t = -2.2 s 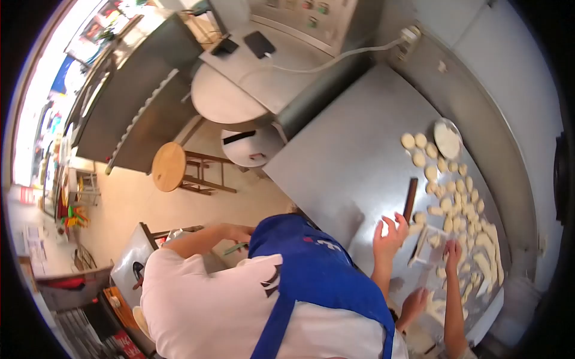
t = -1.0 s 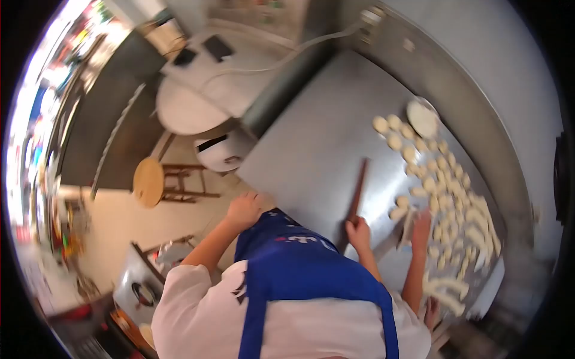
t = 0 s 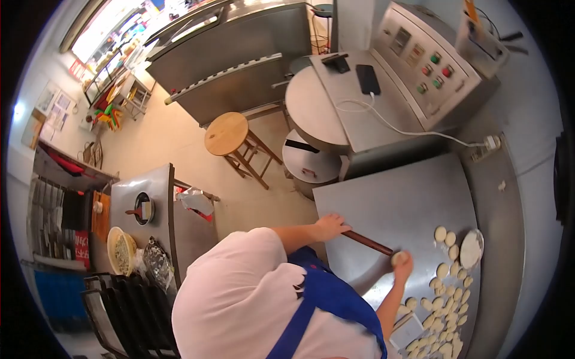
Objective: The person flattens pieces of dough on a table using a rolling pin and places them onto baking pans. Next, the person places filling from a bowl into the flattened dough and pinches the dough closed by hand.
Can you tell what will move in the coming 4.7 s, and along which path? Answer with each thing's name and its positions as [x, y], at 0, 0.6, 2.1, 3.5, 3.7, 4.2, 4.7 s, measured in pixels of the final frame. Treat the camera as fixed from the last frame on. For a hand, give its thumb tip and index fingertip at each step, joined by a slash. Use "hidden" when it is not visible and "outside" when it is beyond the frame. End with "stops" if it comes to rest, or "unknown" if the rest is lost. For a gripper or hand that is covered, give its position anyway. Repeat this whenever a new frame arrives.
wooden rolling pin: [364, 241] [362, 232] [373, 236] [358, 279] [344, 282] [365, 264] [364, 263]
round dough piece: [398, 258] hidden hidden [366, 271] [365, 272] [365, 262] [365, 262]
left hand: [338, 231]/[348, 226] [343, 233]/[353, 225] [354, 235]/[364, 228] [363, 267]/[371, 262] [376, 266]/[377, 263] [353, 254]/[370, 243] [351, 257]/[369, 246]
right hand: [400, 255]/[407, 249] [367, 255]/[369, 257] [368, 244]/[389, 243] [352, 288]/[363, 285] [349, 295]/[355, 293] [358, 275]/[375, 273] [362, 274]/[380, 269]

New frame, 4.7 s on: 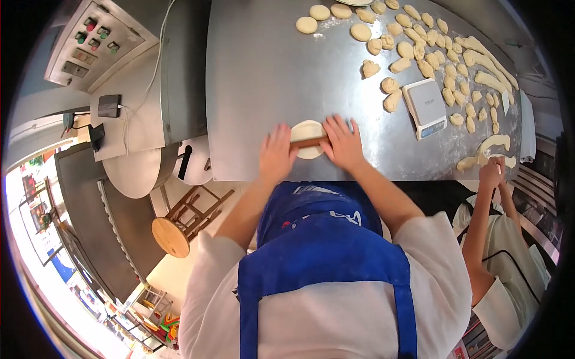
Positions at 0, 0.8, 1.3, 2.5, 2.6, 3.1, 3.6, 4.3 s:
wooden rolling pin: [308, 143] [306, 223] [314, 300] [328, 301] [334, 294] [273, 162] [260, 139] [282, 117]
round dough piece: [308, 139] [337, 185] [353, 347] outside outside hidden hidden hidden
round dough piece: [405, 50] [405, 50] [405, 50] [405, 50] [405, 50] [405, 50] [404, 49] [327, 132]
left hand: [298, 154]/[290, 129] [335, 186]/[332, 182] [363, 351]/[362, 347] [336, 318]/[352, 319] [323, 297]/[342, 292] [268, 181]/[260, 170] [266, 154]/[255, 149] [279, 135]/[268, 130]
right hand: [324, 144]/[324, 121] [317, 231]/[325, 231] [310, 302]/[314, 305] [332, 306]/[338, 309] [336, 294]/[341, 297] [318, 170]/[328, 154] [406, 49]/[413, 43] [326, 125]/[330, 120]

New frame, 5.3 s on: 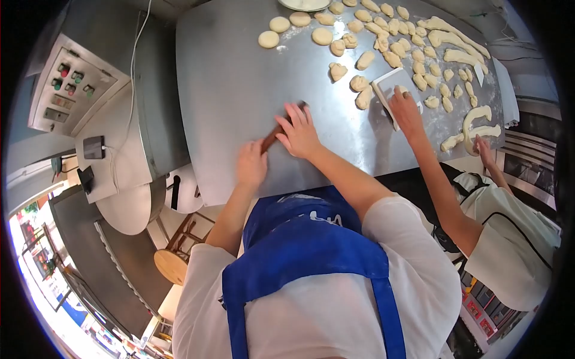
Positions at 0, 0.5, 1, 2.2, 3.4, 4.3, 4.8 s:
wooden rolling pin: [275, 135] [298, 130] [303, 139] [301, 134] [309, 229] [359, 296] [359, 293]
round dough piece: [302, 143] [302, 143] [302, 143] [302, 143] [359, 230] [388, 352] outside
left hand: [265, 154]/[261, 140] [286, 118]/[273, 94] [302, 132]/[299, 120] [288, 126]/[275, 103] [370, 231]/[369, 224] [390, 358]/[391, 355] [392, 331]/[398, 336]
right hand: [280, 133]/[281, 114] [309, 112]/[317, 102] [312, 132]/[317, 114] [315, 122]/[321, 102] [319, 239]/[324, 236] [350, 301]/[352, 299] [354, 299]/[359, 298]

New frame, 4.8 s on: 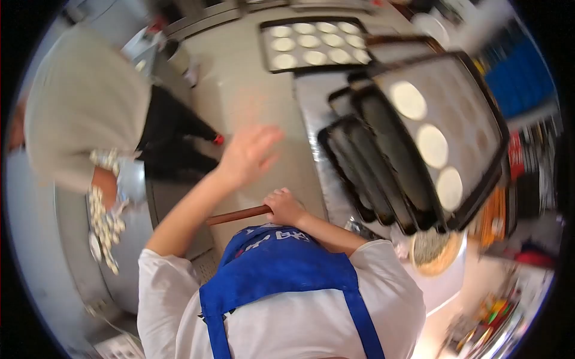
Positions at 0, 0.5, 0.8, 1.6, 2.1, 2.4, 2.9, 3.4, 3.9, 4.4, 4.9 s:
wooden rolling pin: [249, 213] [174, 274] [159, 285] [154, 284] [149, 279] [150, 277] [148, 270] [143, 263] [150, 261] [156, 256] [149, 264]
round dough piece: [108, 244] [108, 244] [108, 244] [117, 259] hidden hidden hidden [138, 263] [138, 263] [145, 263] [151, 265]
left hand: [272, 155]/[280, 135] [188, 285]/[184, 285] [170, 293]/[168, 295] [163, 286]/[159, 291] [159, 285]/[155, 287] [162, 284]/[156, 287] [161, 277]/[155, 277] [144, 269]/[137, 276] [148, 257]/[146, 256] [142, 259]/[146, 256] [157, 270]/[149, 275]
right hand: [270, 213]/[268, 206] [173, 263]/[163, 263] [144, 266]/[136, 262] [121, 257]/[118, 256] [157, 269]/[156, 263] [150, 272]/[142, 268] [148, 273]/[140, 269] [137, 258]/[131, 253] [144, 254]/[136, 252] [151, 243]/[148, 245] [148, 256]/[138, 254]

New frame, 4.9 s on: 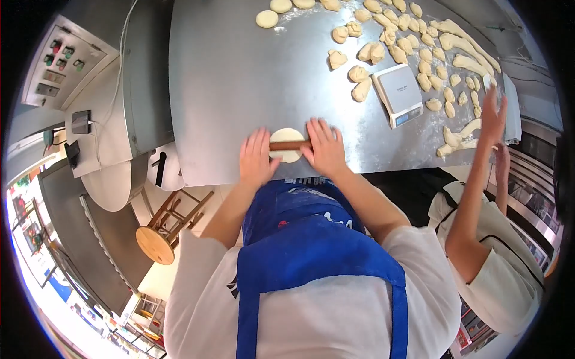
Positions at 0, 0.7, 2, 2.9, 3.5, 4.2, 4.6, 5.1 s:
wooden rolling pin: [289, 145] [298, 151] [342, 309] [338, 285] [262, 162] [247, 131] stops
round dough piece: [287, 145] [290, 141] outside outside hidden hidden hidden hidden
round dough piece: [267, 19] [267, 19] [267, 19] [267, 19] [267, 19] [252, 37] hidden hidden
left hand: [279, 156]/[267, 131] [290, 137]/[283, 119] outside [361, 295]/[375, 297] [257, 173]/[252, 160] [250, 146]/[237, 137] [250, 140]/[239, 129] [239, 155]/[231, 139]
right hand: [305, 148]/[310, 123] [315, 151]/[314, 146] [338, 310]/[343, 311] [344, 290]/[348, 289] [282, 167]/[285, 153] [253, 36]/[259, 30] [289, 132]/[293, 128] [274, 146]/[280, 134]

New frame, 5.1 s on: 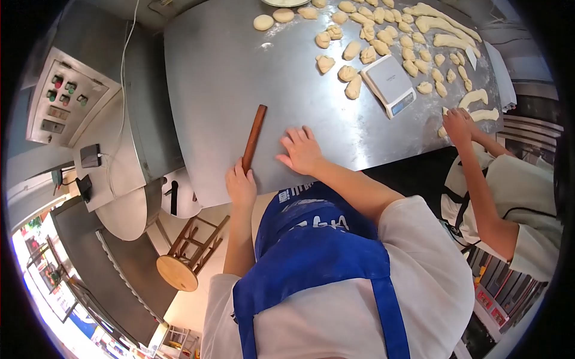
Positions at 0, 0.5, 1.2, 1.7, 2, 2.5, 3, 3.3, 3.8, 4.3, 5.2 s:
wooden rolling pin: [252, 144] [268, 137] [306, 158] [309, 160] [316, 173] [298, 140] [305, 137] [313, 160] [333, 223] [365, 302] [371, 305]
round dough piece: hidden hidden [302, 144] [306, 144] [308, 150] [302, 147] [302, 147] [308, 146] [369, 227] outside outside
left hand: [249, 170]/[239, 156] [266, 156]/[257, 143] [292, 174]/[284, 148] [302, 147]/[291, 142] [308, 139]/[304, 130] [287, 133]/[270, 110] [290, 130]/[282, 110] [299, 142]/[293, 134] [357, 216]/[359, 210] [417, 355]/[415, 350] outside
right hand: [281, 155]/[285, 143] [277, 137]/[275, 116] [322, 168]/[320, 147] [323, 167]/[321, 152] [334, 165]/[332, 158] [307, 131]/[312, 108] [316, 128]/[319, 106] [324, 167]/[327, 148] [343, 232]/[348, 229] [356, 309]/[359, 308] [362, 311]/[367, 308]

